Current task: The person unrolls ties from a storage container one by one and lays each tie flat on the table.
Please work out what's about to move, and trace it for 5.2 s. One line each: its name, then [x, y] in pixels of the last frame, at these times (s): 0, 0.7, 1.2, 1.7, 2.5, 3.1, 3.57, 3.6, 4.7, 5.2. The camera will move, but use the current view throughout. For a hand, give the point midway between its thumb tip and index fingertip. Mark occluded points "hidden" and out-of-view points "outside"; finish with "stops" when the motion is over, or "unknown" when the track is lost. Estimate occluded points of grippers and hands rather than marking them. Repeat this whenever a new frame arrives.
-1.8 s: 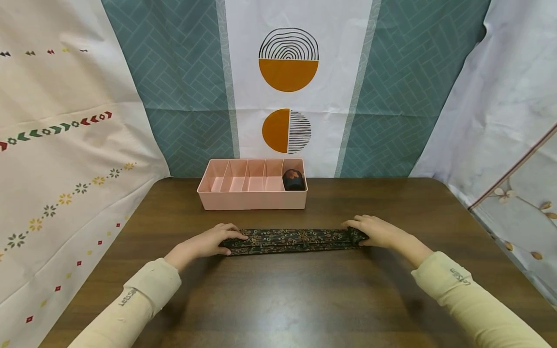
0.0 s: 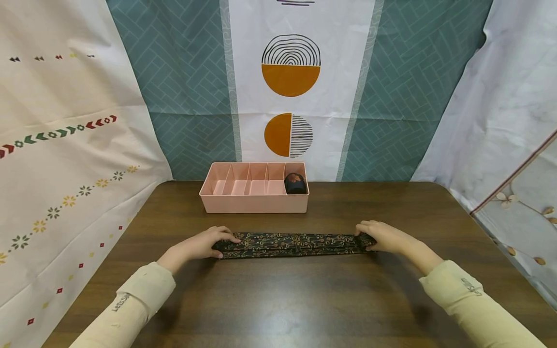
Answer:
right hand: [359, 245] [365, 241] [365, 241] [370, 240] [379, 243] [382, 245] [380, 245] [380, 244] [383, 245] [390, 246]

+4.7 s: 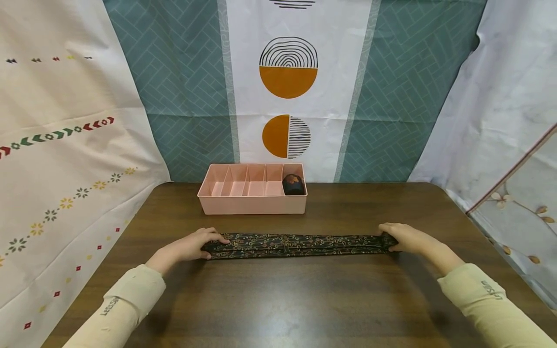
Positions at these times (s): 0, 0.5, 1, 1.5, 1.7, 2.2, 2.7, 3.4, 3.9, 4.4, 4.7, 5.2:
dark green floral tie: [302, 246] [303, 245] [304, 244] [304, 245] [305, 245] [306, 245] [307, 244] [310, 246] [313, 245] [315, 245] stops
right hand: [381, 245] [387, 246] [391, 247] [391, 248] [392, 248] [396, 245] [398, 245] [406, 246] [409, 247] [416, 242] [422, 243] [425, 241]

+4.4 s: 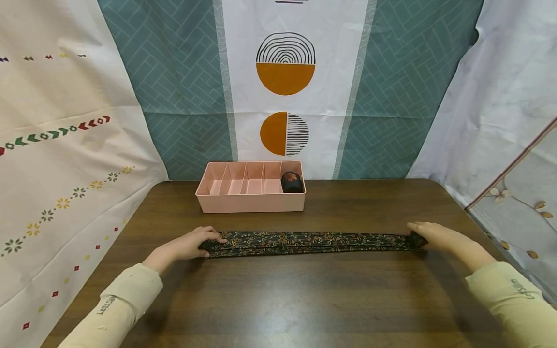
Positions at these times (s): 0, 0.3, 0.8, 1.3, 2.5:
right hand: [414, 239] [420, 240] [423, 238] [426, 242] [425, 243]

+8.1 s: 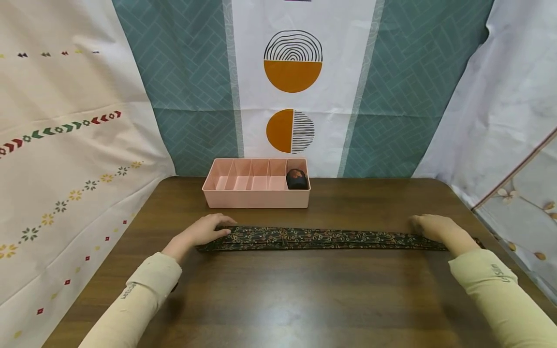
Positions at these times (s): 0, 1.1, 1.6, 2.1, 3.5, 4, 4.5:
left hand: [230, 228] [247, 190] [260, 177] [271, 181] [272, 184] unknown
right hand: [414, 224] [338, 199] [308, 184] [296, 177] [288, 183] stops

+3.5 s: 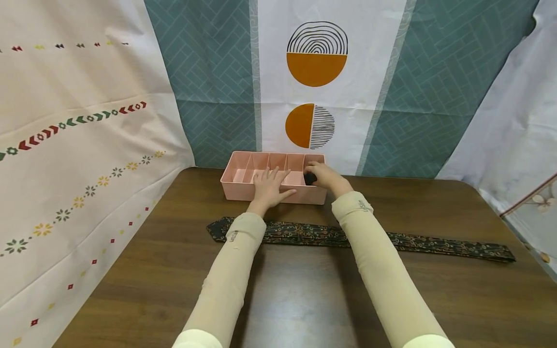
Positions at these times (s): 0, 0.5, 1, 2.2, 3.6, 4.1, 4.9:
navy tie with orange pattern: [311, 178] [310, 177] [311, 177] [314, 172] [322, 182] [325, 199] [324, 233]
right hand: [306, 179] [306, 177] [307, 178] [310, 172] [319, 179] [321, 198] [321, 232]

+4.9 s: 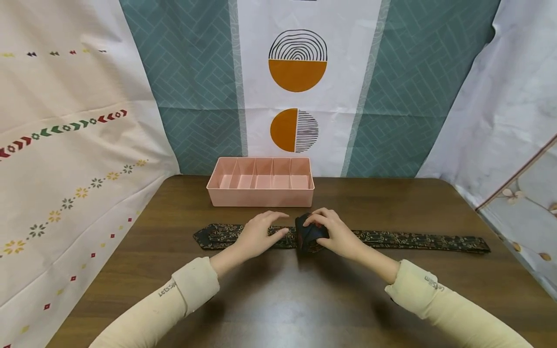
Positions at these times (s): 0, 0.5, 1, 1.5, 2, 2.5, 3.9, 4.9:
navy tie with orange pattern: [311, 235] [310, 260] [306, 265] [306, 264] [302, 266] [301, 269] [313, 270] [311, 269]
left hand: [286, 223] [295, 249] [297, 257] [294, 258] [288, 263] [278, 268] [302, 273] [298, 275]
right hand: [307, 234] [305, 256] [303, 260] [305, 259] [308, 260] [307, 261] [313, 265] [320, 265]

